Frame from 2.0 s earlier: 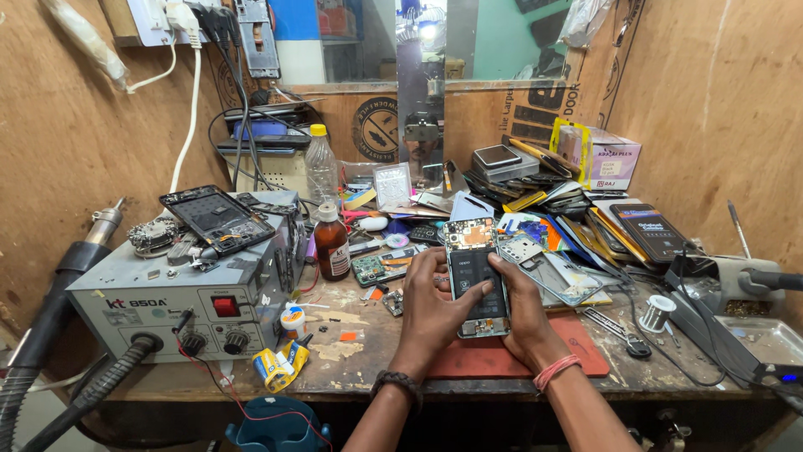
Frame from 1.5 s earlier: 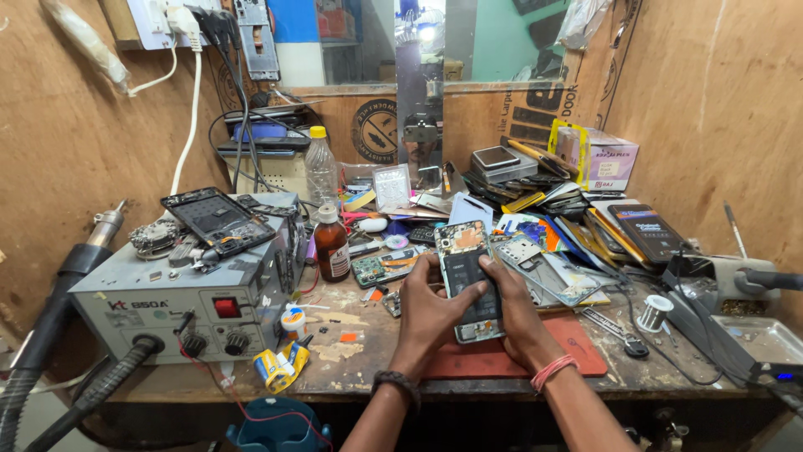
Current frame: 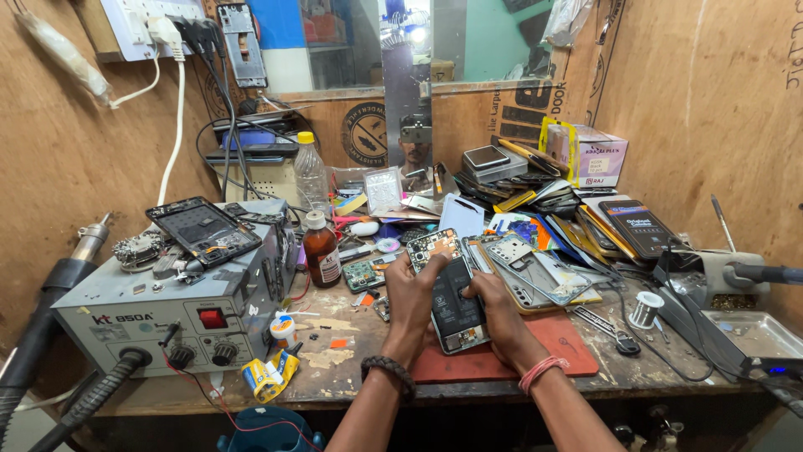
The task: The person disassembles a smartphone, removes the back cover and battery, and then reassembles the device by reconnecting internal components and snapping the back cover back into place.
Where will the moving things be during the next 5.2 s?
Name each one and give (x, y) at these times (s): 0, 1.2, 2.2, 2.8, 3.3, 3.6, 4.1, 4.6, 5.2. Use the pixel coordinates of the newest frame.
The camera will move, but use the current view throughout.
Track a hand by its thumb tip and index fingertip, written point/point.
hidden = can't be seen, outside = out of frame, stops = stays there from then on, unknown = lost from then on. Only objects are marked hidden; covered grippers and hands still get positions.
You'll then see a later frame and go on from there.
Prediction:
opened smartphone with exposed battery: (449, 291) (438, 273) (436, 265) (450, 263) (448, 263) (445, 269) (438, 273) (437, 277) (430, 275)
left hand: (446, 254)/(443, 258) (429, 258)/(434, 263) (436, 254)/(438, 251) (438, 258)/(400, 227) (442, 268)/(406, 225) (437, 269)/(405, 227) (432, 268)/(398, 228) stops
right hand: (474, 285)/(469, 295) (472, 270)/(447, 267) (439, 293)/(446, 255) (473, 274)/(450, 281) (467, 278)/(443, 277) (463, 283)/(437, 275) (456, 283)/(435, 274) (453, 285)/(437, 279) (443, 287)/(432, 291)

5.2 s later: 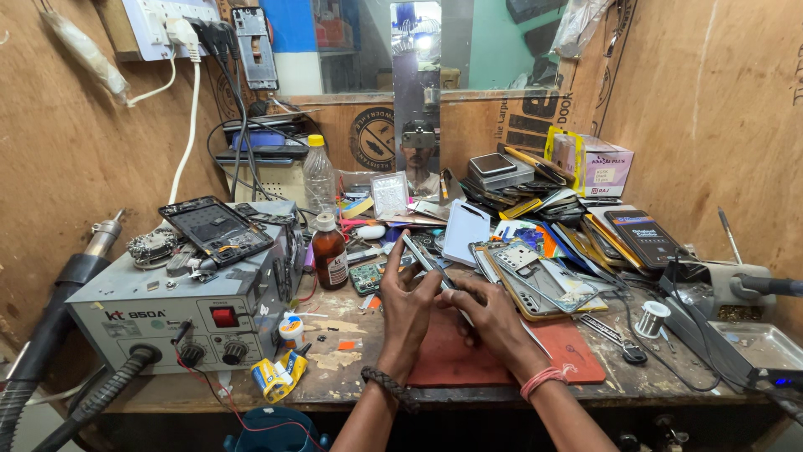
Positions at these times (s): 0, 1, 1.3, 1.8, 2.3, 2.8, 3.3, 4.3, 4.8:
opened smartphone with exposed battery: (439, 279) (454, 278) (463, 283) (457, 298) (456, 305) (457, 304) (467, 300) (478, 299) (474, 300)
left hand: (436, 273)/(407, 233) (436, 271)/(419, 237) (401, 271)/(400, 233) (343, 261)/(347, 252) (356, 296)/(352, 291) (355, 292)/(351, 295) (450, 258)/(448, 254) (459, 293)/(461, 277) (455, 294)/(460, 277)
right hand: (451, 291)/(440, 295) (470, 288)/(459, 307) (472, 293)/(468, 280) (480, 295)/(475, 279) (480, 302)/(476, 289) (481, 296)/(475, 282) (476, 281)/(471, 256) (504, 274)/(507, 263) (495, 278)/(497, 270)

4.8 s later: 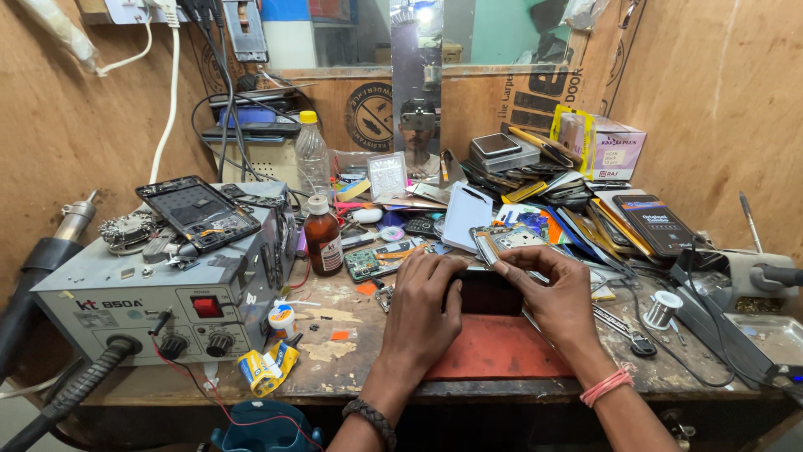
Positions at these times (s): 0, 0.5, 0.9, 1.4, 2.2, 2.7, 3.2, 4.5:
left hand: (456, 283)/(463, 266) (456, 282)/(463, 265) (456, 282)/(463, 267) (456, 283)/(464, 267) (456, 290)/(465, 265) (463, 298)/(462, 264) (464, 302)/(476, 262) (471, 302)/(467, 242)

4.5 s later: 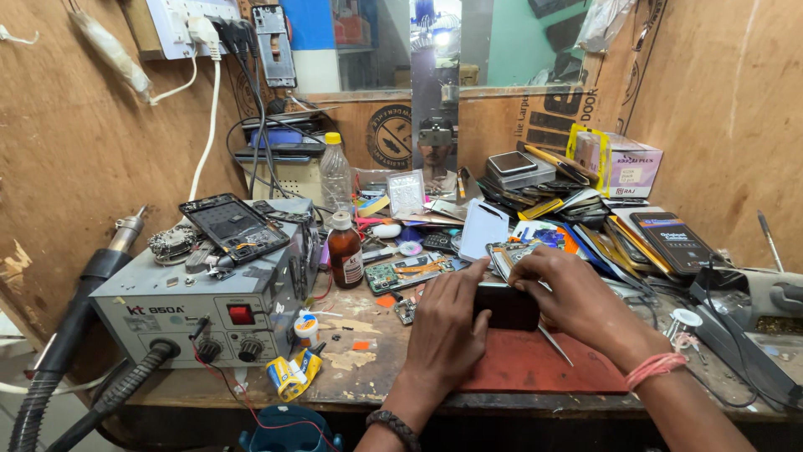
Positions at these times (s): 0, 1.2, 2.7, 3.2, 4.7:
left hand: (488, 315)/(484, 257) (473, 307)/(448, 257) (471, 304)/(443, 266) (487, 319)/(479, 282) (493, 320)/(472, 292)
right hand: (522, 287)/(520, 280) (485, 281)/(480, 275) (460, 281)/(461, 264) (460, 278)/(464, 270) (449, 260)/(452, 258)

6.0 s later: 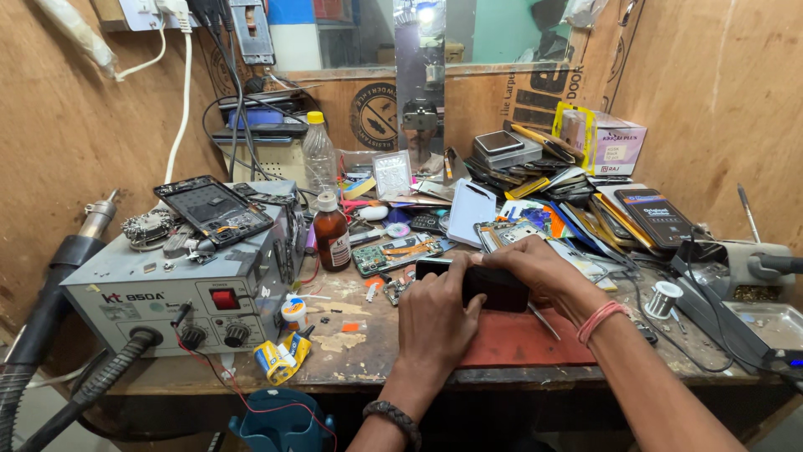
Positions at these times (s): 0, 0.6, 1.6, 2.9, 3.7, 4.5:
opened smartphone with exposed battery: (474, 284) (477, 288) (477, 288) (474, 287) (480, 288) (472, 266)
left hand: (484, 300)/(465, 260) (482, 302)/(459, 262) (482, 305)/(460, 261) (480, 292)/(458, 261) (463, 296)/(453, 268) (454, 271)/(457, 260)
right hand: (482, 259)/(491, 277) (478, 263)/(481, 281) (483, 265)/(488, 283) (487, 269)/(484, 271) (488, 267)/(485, 275) (474, 271)/(461, 259)

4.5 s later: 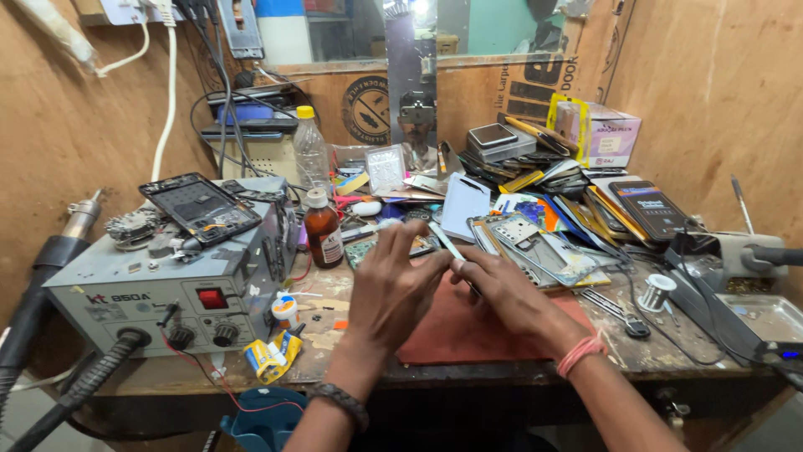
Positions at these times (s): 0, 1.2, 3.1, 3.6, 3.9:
left hand: (441, 267)/(443, 255) (435, 257)/(434, 217) unknown
right hand: (463, 266)/(450, 255) (447, 282)/(482, 231) (454, 278)/(490, 238) (467, 271)/(482, 242) (458, 277)/(479, 244)

